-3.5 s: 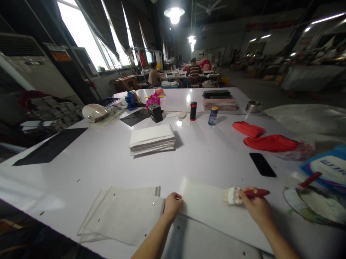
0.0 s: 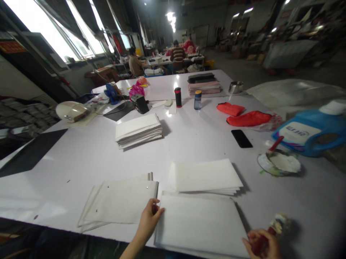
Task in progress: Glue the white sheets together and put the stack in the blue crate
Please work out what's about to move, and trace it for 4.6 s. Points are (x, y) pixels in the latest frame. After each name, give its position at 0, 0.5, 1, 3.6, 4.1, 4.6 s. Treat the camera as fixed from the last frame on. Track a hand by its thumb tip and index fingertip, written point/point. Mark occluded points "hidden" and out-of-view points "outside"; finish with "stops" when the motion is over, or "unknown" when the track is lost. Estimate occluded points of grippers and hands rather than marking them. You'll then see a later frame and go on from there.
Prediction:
red-handled glue brush: hidden (266, 236) (264, 236) (242, 216) (245, 215) (248, 214)
white panel with metal studs: (122, 201) (122, 201) (122, 201) (145, 209) (191, 224) (191, 224)
left hand: (163, 207)/(159, 203) (163, 208)/(160, 206) (164, 207)/(160, 206) (155, 224)/(162, 214) (199, 254)/(201, 220) (150, 217)/(150, 217)

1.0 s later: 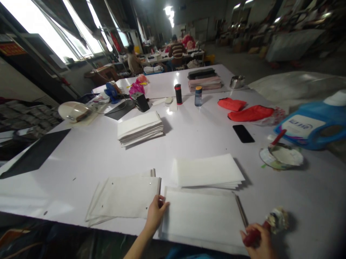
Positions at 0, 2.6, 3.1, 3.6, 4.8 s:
red-handled glue brush: (266, 227) (244, 209) (247, 208) (250, 207) (271, 217)
white sheet: (202, 216) (195, 215) hidden hidden hidden
white panel with metal studs: (126, 197) (149, 203) (194, 218) (194, 217) (201, 216)
left hand: (167, 202)/(163, 201) (159, 216)/(165, 207) (202, 244)/(204, 213) (154, 211)/(154, 211) (160, 207)/(157, 205)
right hand: (241, 232)/(250, 229) (227, 213)/(231, 206) unknown

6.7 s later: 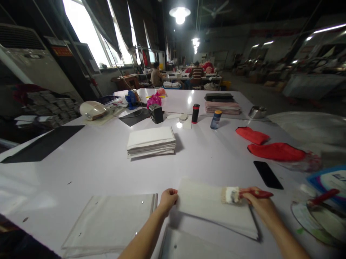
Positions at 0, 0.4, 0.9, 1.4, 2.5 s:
red-handled glue brush: (243, 194) (200, 206) (310, 222) (291, 232) hidden
white sheet: (214, 204) (214, 204) (214, 204) (220, 203) outside
left hand: (177, 199)/(179, 195) (181, 198)/(180, 196) (177, 201)/(181, 188) (182, 205)/(187, 205) (171, 257)/(165, 237)
right hand: (243, 192)/(244, 192) (202, 203)/(203, 206) (308, 222)/(308, 219) (285, 251)/(280, 241) unknown

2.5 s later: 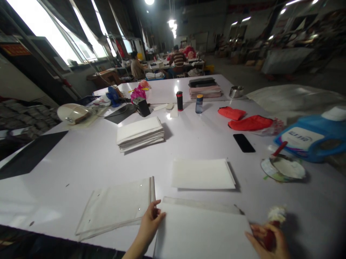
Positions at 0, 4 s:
white panel with metal studs: (117, 206) (195, 229)
left hand: (166, 211)/(161, 202) (197, 250)/(197, 223)

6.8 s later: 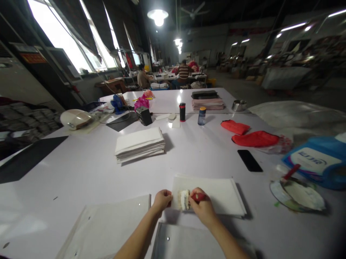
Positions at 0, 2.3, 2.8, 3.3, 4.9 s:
red-handled glue brush: (191, 199) hidden hidden outside outside
white sheet: (207, 194) outside outside outside outside
left hand: (175, 198)/(171, 197) (158, 251)/(154, 239) (162, 252)/(156, 240) (161, 253)/(157, 241) outside

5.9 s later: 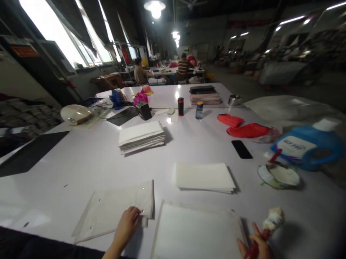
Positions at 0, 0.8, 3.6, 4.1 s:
white panel with metal studs: (117, 209) (190, 229) (197, 213) (197, 213)
left hand: (139, 215)/(141, 215) outside/(206, 226) (173, 188)/(169, 184) (177, 181)/(173, 175)
right hand: (238, 239)/(249, 236) (253, 251)/(248, 234) unknown

